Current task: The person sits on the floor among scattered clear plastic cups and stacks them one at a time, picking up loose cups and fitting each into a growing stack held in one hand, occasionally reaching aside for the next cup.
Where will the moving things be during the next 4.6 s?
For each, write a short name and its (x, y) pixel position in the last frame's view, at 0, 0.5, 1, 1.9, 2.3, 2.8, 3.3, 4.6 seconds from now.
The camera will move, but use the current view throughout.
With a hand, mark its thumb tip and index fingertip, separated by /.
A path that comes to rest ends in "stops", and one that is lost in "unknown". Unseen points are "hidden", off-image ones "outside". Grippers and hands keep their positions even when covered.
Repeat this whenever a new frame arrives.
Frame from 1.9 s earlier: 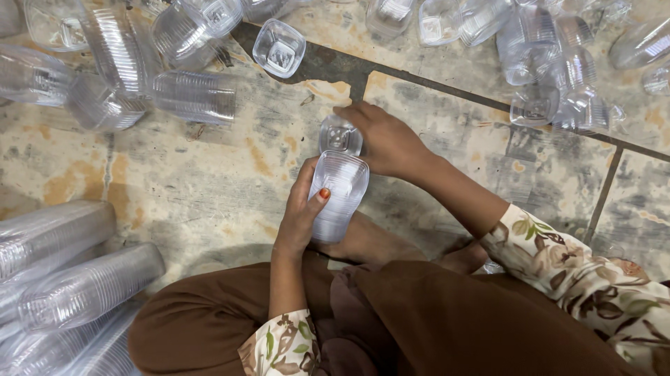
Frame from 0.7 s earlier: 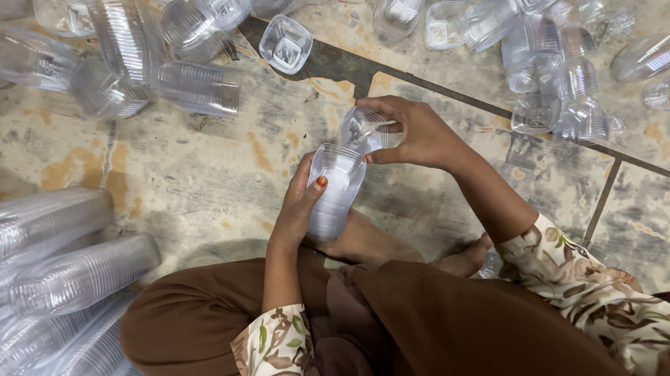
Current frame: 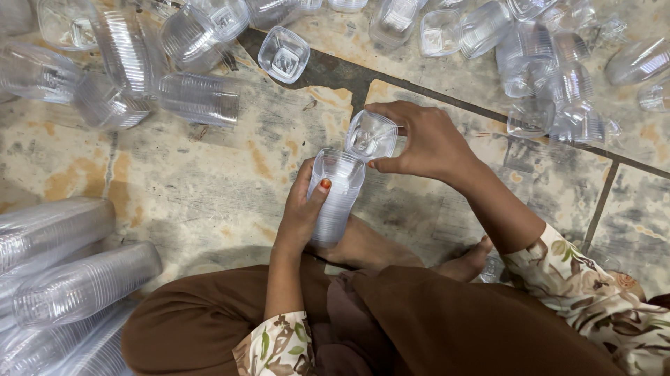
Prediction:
tall stack of clear plastic cups: (334, 196) (335, 195) (326, 195) (344, 201) (344, 202) (340, 196) (343, 195) (353, 200)
clear plastic cup: (373, 137) (376, 136) (382, 126) (357, 167) (357, 169) hidden hidden hidden
clear plastic cup: hidden hidden (345, 114) (345, 114) (345, 114) (345, 114) (346, 114) (353, 132)
left hand: (328, 180)/(331, 159) (333, 178)/(331, 158) (317, 171)/(319, 155) (349, 190)/(342, 164) (350, 190)/(342, 164) (337, 187)/(336, 164) (338, 190)/(339, 165) (356, 202)/(351, 171)
right hand: (374, 169)/(370, 108) (377, 167)/(374, 107) (371, 156)/(377, 97) (373, 194)/(347, 145) (373, 197)/(349, 144) (355, 124)/(360, 84) (351, 136)/(365, 82) (356, 155)/(353, 111)

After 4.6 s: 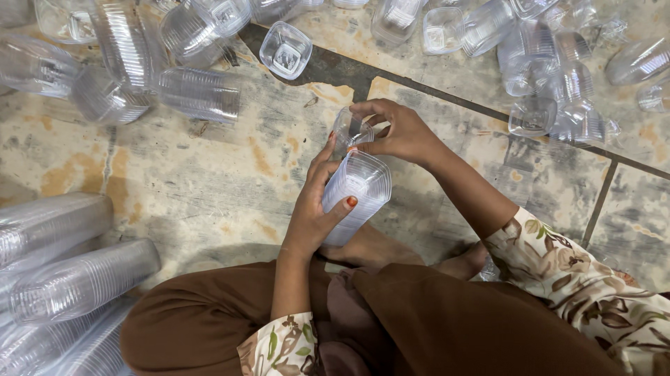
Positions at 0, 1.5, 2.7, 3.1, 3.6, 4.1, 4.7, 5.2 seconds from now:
tall stack of clear plastic cups: (354, 197) (350, 196) (346, 198) (347, 201) (346, 201) (343, 201) (345, 204) (342, 206)
clear plastic cup: (354, 129) (364, 131) (360, 162) (362, 170) hidden hidden hidden hidden
left hand: (357, 200)/(352, 168) (350, 188)/(344, 160) (350, 187)/(344, 161) (358, 195)/(348, 162) stops
right hand: (357, 153)/(353, 109) (381, 162)/(371, 109) (370, 199)/(355, 140) (350, 209)/(326, 137) (339, 219)/(319, 139) (332, 196)/(315, 133) (327, 181)/(301, 132) (340, 193)/(314, 145)

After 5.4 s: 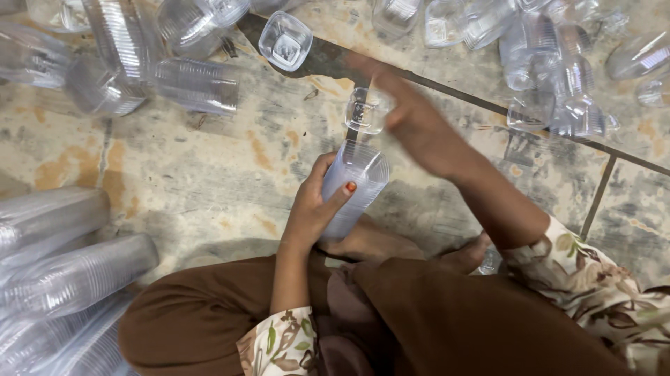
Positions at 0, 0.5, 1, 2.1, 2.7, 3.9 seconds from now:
tall stack of clear plastic cups: (353, 190) (354, 189) (339, 189) (334, 187) (331, 197) (328, 160)
left hand: (355, 186)/(346, 156) (359, 184)/(349, 157) (328, 173)/(325, 151) (277, 155)/(300, 151) (282, 162)/(299, 158) (256, 169)/(254, 160)
right hand: (381, 130)/(364, 69) (472, 76)/(417, 18) (396, 134)/(378, 69) (367, 219)/(335, 168) (359, 230)/(329, 177) (353, 182)/(352, 139)

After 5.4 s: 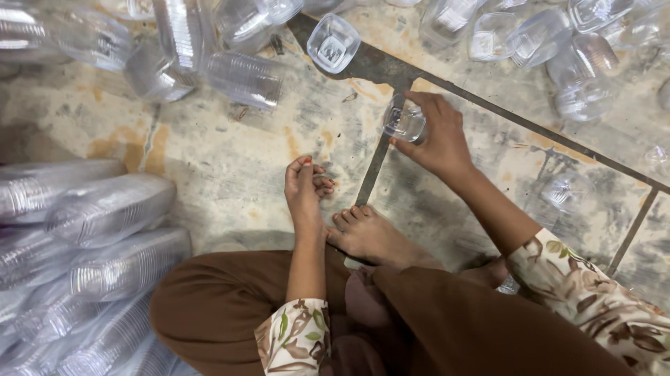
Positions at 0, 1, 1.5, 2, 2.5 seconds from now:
clear plastic cup: (404, 119) (355, 180) (352, 184) (340, 177) (342, 174)
short stack of clear plastic cups: (582, 89) (582, 89) (582, 89) (567, 75) (423, 100)
left hand: (307, 163)/(310, 157) (338, 172)/(346, 152) (338, 179)/(348, 154) (341, 169)/(337, 149) (333, 167)/(330, 138)
right hand: (392, 145)/(406, 90) (373, 207)/(351, 153) (362, 214)/(339, 155) (599, 18)/(642, 13) (396, 131)/(435, 60)

